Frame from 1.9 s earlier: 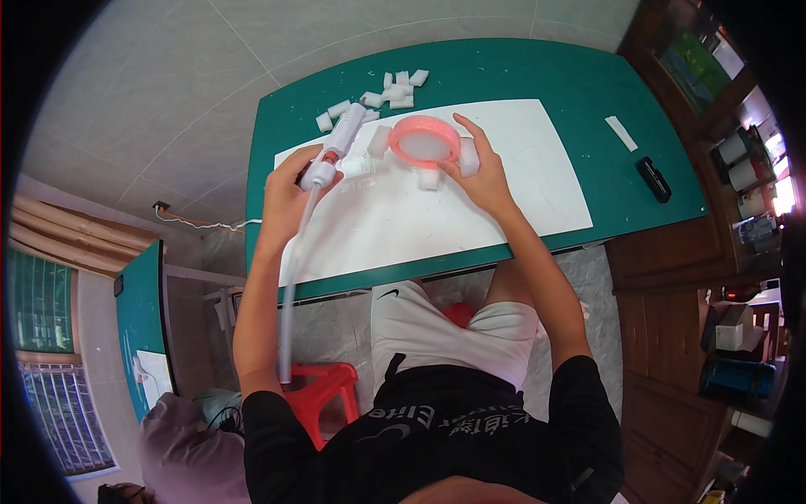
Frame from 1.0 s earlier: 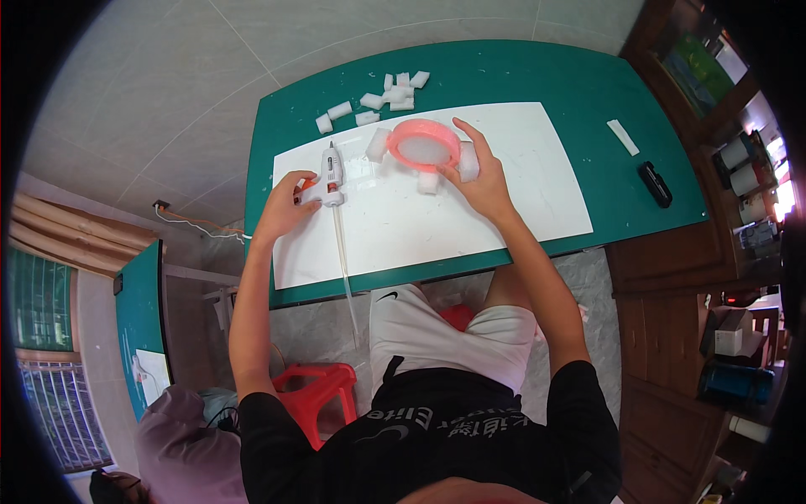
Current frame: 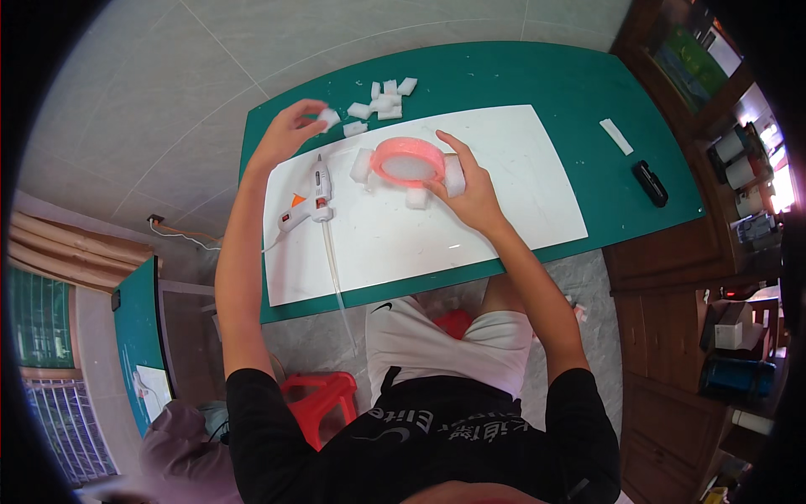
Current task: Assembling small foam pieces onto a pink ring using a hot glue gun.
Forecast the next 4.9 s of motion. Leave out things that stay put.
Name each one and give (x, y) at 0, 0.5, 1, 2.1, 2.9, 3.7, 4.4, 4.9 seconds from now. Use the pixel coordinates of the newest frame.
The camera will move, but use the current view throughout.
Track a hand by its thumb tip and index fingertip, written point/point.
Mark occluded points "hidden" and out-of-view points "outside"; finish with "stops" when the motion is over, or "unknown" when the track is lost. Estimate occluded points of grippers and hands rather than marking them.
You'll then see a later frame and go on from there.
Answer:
small white foam piece: (329, 118) (391, 146) (398, 146) (401, 147) (400, 152) stops
left hand: (325, 125)/(326, 110) (390, 156)/(399, 129) (400, 157)/(406, 132) (405, 157)/(407, 137) stops

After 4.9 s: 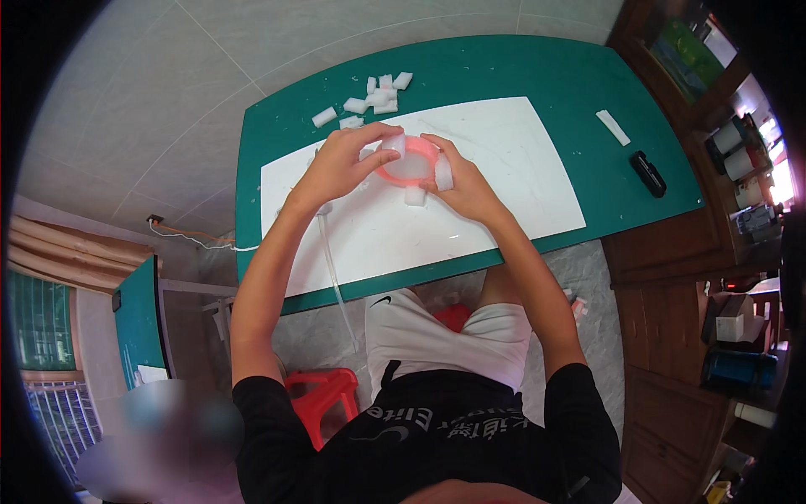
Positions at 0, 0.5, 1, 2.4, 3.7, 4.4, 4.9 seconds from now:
pink ring with foam pads: (407, 163) (406, 162) (411, 151) (616, 224) hidden hidden hidden
small white foam piece: (394, 146) (393, 145) (411, 115) (631, 185) hidden hidden hidden
left hand: (398, 155)/(402, 134) (397, 155)/(400, 133) (332, 110)/(336, 85) (257, 157)/(264, 154) (299, 167)/(304, 164) (273, 160)/(278, 154) (292, 162)/(291, 153)
right hand: (421, 185)/(425, 137) (421, 183)/(425, 136) (423, 173)/(437, 128) (630, 246)/(630, 218) (557, 389)/(571, 376) (589, 302)/(613, 293) (517, 150)/(526, 120)

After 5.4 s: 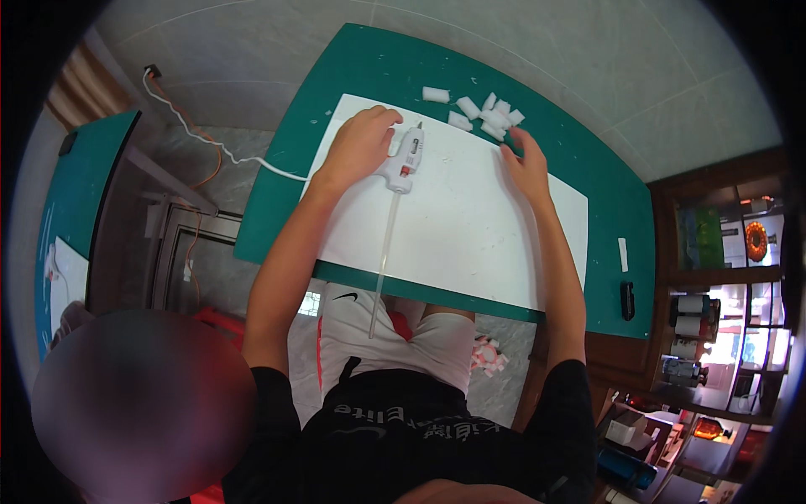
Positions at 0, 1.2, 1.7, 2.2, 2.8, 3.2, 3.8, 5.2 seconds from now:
small white foam piece: (494, 118) (529, 138) (537, 141) (537, 152) stops
small white foam piece: (505, 122) (515, 141) stops
left hand: (389, 130)/(395, 122) (380, 137)/(382, 128) (380, 133)/(382, 126) stops
right hand: (501, 147)/(511, 127) (520, 140)/(524, 132) (531, 146)/(532, 134) (524, 154)/(535, 127) (522, 159)/(531, 131) (524, 153)/(532, 131) (523, 149)/(527, 144) (521, 150)/(522, 141)

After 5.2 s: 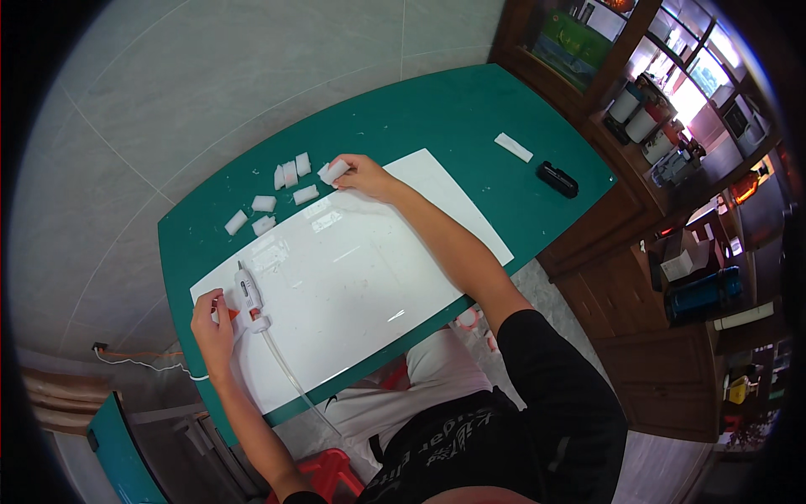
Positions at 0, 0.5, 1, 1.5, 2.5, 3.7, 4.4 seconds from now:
small white foam piece: (336, 170) (339, 224) (339, 224) (339, 224) (305, 233) (313, 260) (309, 262)
small white foam piece: (325, 174) (327, 173) (327, 170) (332, 172) (313, 227) hidden (328, 254)
right hand: (331, 181)/(326, 173) (332, 182)/(320, 173) (335, 173)/(322, 165) (332, 174)/(326, 170) (314, 245)/(304, 220) (326, 264)/(312, 253) (323, 267)/(309, 250)

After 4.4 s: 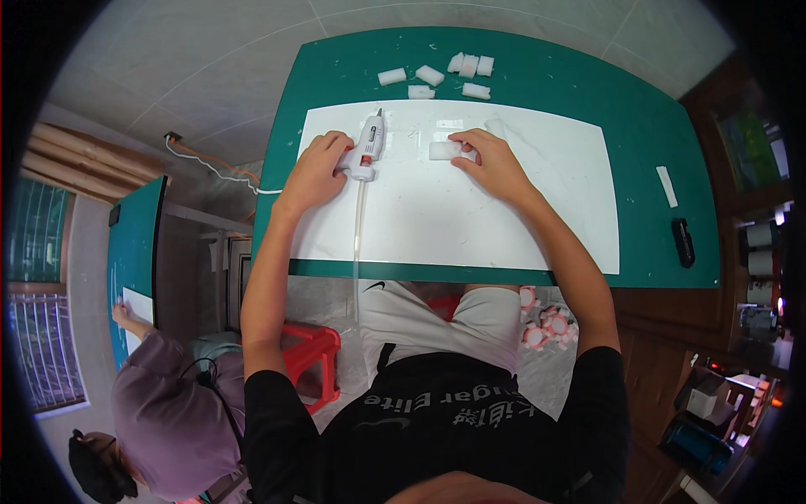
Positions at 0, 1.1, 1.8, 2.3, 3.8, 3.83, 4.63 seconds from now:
white hot glue gun: (368, 149) (410, 182) stops
small white foam piece: (467, 154) (480, 146) stops
left hand: (337, 170)/(350, 146) (369, 185)/(391, 174) (388, 176)/(406, 162) (397, 181)/(412, 171) (388, 172)/(409, 156) (387, 173)/(410, 157) (375, 182)/(413, 159)
right hand: (456, 162)/(452, 139) (475, 154)/(463, 131) (473, 156)/(463, 133) (475, 150)/(467, 132) stops

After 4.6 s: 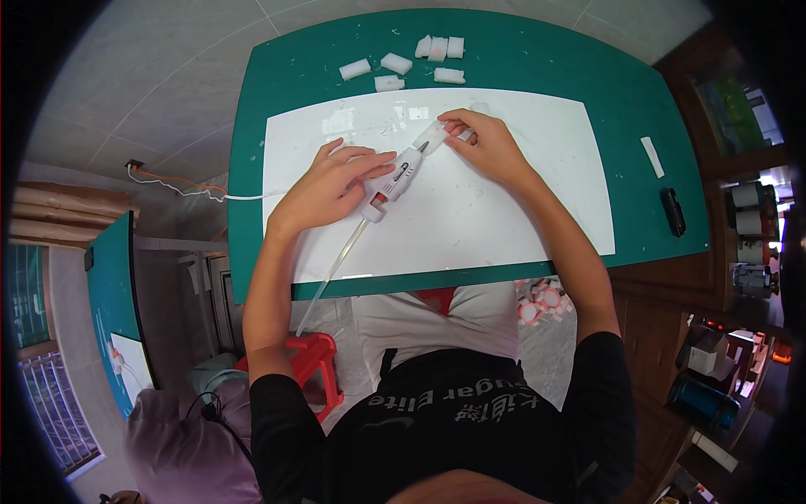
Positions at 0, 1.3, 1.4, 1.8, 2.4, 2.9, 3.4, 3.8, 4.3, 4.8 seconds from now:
white hot glue gun: (392, 184) (390, 184) (391, 184) (390, 183) (387, 180) (383, 179) (357, 148) (289, 91) (244, 56) (239, 56)
small white foam piece: (432, 136) (431, 137) (432, 137) (431, 138) (437, 132) (438, 121) (439, 116) stops
left hand: (352, 189)/(390, 159) (328, 167)/(353, 145) (329, 175)/(357, 148) (340, 194)/(371, 164) (340, 194)/(366, 168) (339, 192)/(364, 167) (334, 172)/(340, 150) (290, 115)/(290, 99) (250, 57)/(275, 54) (262, 57)/(264, 48)
right hand: (452, 140)/(443, 121) (452, 143)/(439, 119) (452, 143)/(436, 115) (448, 146)/(431, 109) (452, 138)/(439, 108) (454, 130)/(445, 101) (453, 124)/(450, 99) (453, 124)/(450, 100) (454, 125)/(453, 105) (454, 129)/(455, 109)

